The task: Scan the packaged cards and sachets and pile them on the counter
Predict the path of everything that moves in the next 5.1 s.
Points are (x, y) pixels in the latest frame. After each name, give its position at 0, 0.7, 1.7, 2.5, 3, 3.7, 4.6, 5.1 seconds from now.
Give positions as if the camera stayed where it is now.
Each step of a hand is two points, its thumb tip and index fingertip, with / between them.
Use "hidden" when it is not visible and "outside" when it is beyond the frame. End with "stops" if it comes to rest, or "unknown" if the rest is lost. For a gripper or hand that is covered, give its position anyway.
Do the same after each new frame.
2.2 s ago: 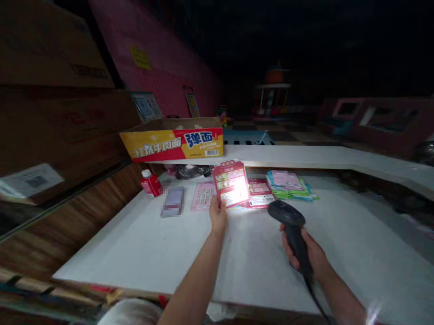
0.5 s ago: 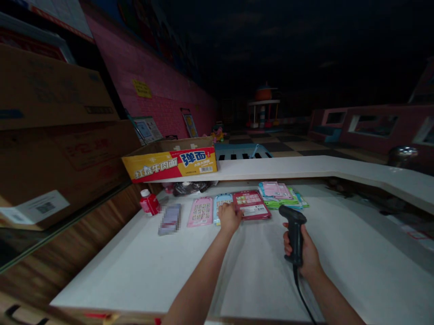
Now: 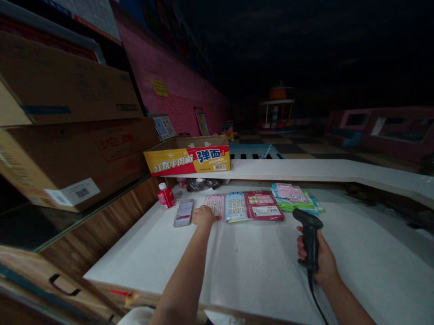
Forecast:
black barcode scanner: (310, 235) (309, 235) (292, 242) (294, 244) (293, 245) (296, 239) (295, 239) (285, 231)
pink packaged card: (214, 206) hidden hidden (233, 196) (235, 195) (230, 196) (234, 206) (233, 207)
right hand: (313, 229)/(299, 230) (313, 229)/(299, 229) (298, 239)/(282, 243) (301, 241)/(284, 247) (300, 244)/(283, 248) (300, 235)/(285, 240) (300, 233)/(284, 236) (283, 230)/(279, 230)

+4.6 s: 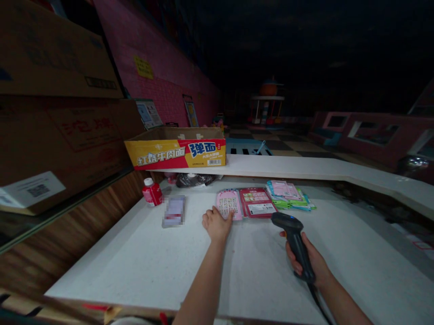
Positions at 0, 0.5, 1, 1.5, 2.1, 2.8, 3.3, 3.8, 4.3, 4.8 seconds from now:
black barcode scanner: (293, 238) (285, 231) (265, 245) (261, 253) (251, 243) (256, 237) (259, 237) (260, 236) (270, 234) (276, 238)
pink packaged card: (229, 204) (227, 205) (224, 203) (222, 200) (219, 201) (203, 203) (203, 205) (198, 205) stops
left hand: (231, 211)/(215, 208) (220, 216)/(214, 210) (215, 217)/(216, 219) (216, 216)/(216, 216) (213, 216)/(213, 218) (195, 211)/(198, 212) (211, 222)/(211, 214) (206, 221)/(206, 213) (223, 213)/(217, 209) (227, 207)/(219, 211)
right hand: (299, 232)/(282, 235) (283, 231)/(277, 229) (256, 252)/(256, 249) (250, 261)/(252, 260) (240, 251)/(244, 252) (245, 242)/(249, 243) (247, 241)/(250, 242) (250, 239)/(253, 240) (259, 238)/(261, 239) (266, 240)/(269, 242)

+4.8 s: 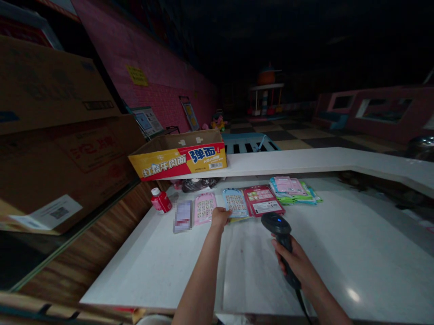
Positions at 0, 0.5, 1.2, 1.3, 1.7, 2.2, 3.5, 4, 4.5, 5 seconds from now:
black barcode scanner: (281, 237) (279, 239) (273, 244) (273, 244) (275, 242) (279, 243) (283, 243) (286, 243) (284, 240) (260, 232)
blue packaged card: (235, 203) (230, 197) (230, 198) (229, 198) (229, 198) (206, 206) stops
yellow packaged card: hidden hidden hidden hidden hidden (237, 206) (237, 206) (236, 204) (226, 195) (230, 196)
left hand: (233, 208)/(225, 213) (227, 211)/(227, 212) (227, 214)/(227, 218) (227, 214)/(228, 216) (227, 213)/(228, 213) (201, 214)/(202, 211) (233, 215)/(230, 216) (233, 212)/(229, 214) (226, 209)/(223, 209) (227, 212)/(227, 213)
right hand: (271, 240)/(275, 241) (269, 244)/(272, 241) (263, 250)/(266, 251) (263, 250)/(266, 251) (265, 248)/(268, 248) (269, 248)/(271, 249) (272, 247)/(276, 251) (276, 248)/(278, 250) (274, 242)/(276, 242) (250, 237)/(253, 236)

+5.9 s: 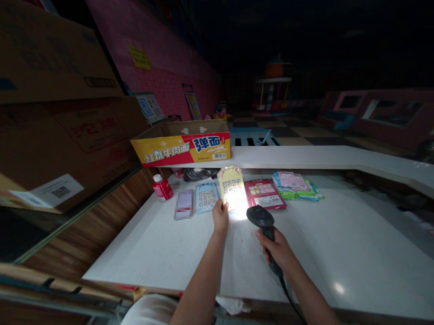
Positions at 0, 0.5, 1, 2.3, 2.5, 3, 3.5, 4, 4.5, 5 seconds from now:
black barcode scanner: (265, 228) (265, 230) (268, 232) (257, 219) (259, 220) (266, 230) (262, 227) (264, 228) (276, 229) (277, 229)
yellow packaged card: (233, 190) (232, 189) (233, 189) (232, 188) (232, 188) (229, 187) (228, 188) (228, 188) (209, 195) (208, 198)
left hand: (227, 204)/(227, 207) (227, 205)/(227, 208) (227, 205)/(226, 209) (228, 206)/(228, 207) (228, 205)/(228, 205) (226, 203)/(227, 203) (225, 204)/(225, 208) (226, 203)/(226, 202) (204, 205)/(203, 202) (219, 214)/(219, 205)
right hand: (256, 231)/(259, 235) (255, 232)/(258, 236) (257, 236)/(261, 239) (248, 220)/(252, 224) (253, 218)/(254, 221) (254, 229)/(257, 233) (249, 226)/(254, 231) (250, 227)/(255, 231) (265, 230)/(266, 229) (268, 229)/(267, 231)

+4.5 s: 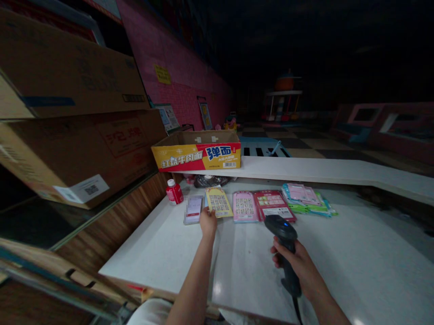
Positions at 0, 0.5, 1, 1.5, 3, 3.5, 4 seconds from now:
black barcode scanner: (285, 241) (286, 242) (294, 241) (299, 244) (288, 247) (289, 247) (291, 246)
pink packaged card: (244, 206) (244, 206) (244, 206) hidden (248, 195) (248, 195) (219, 200)
left hand: (213, 211)/(212, 208) (227, 221)/(228, 213) (240, 215)/(234, 211) unknown
right hand: (274, 241)/(275, 240) (277, 240)/(276, 244) (283, 240)/(283, 243) (289, 242)/(288, 247) (275, 242)/(281, 252) stops

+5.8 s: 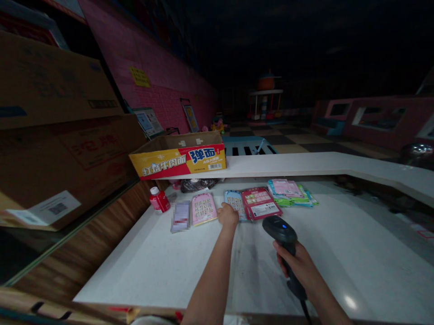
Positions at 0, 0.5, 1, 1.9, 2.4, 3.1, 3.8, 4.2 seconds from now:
black barcode scanner: (286, 241) (289, 241) (294, 241) (304, 241) (289, 245) (285, 245) (286, 245) (281, 247)
blue packaged card: (235, 205) (244, 203) (254, 201) (256, 195) (244, 193) (242, 193) (221, 200) (206, 208)
right hand: (273, 242)/(278, 251) (277, 241)/(281, 249) (281, 241)/(286, 250) (291, 238)/(295, 249) (274, 246)/(280, 253) (272, 245)/(278, 255) (272, 248)/(279, 255) (268, 250)/(275, 257)

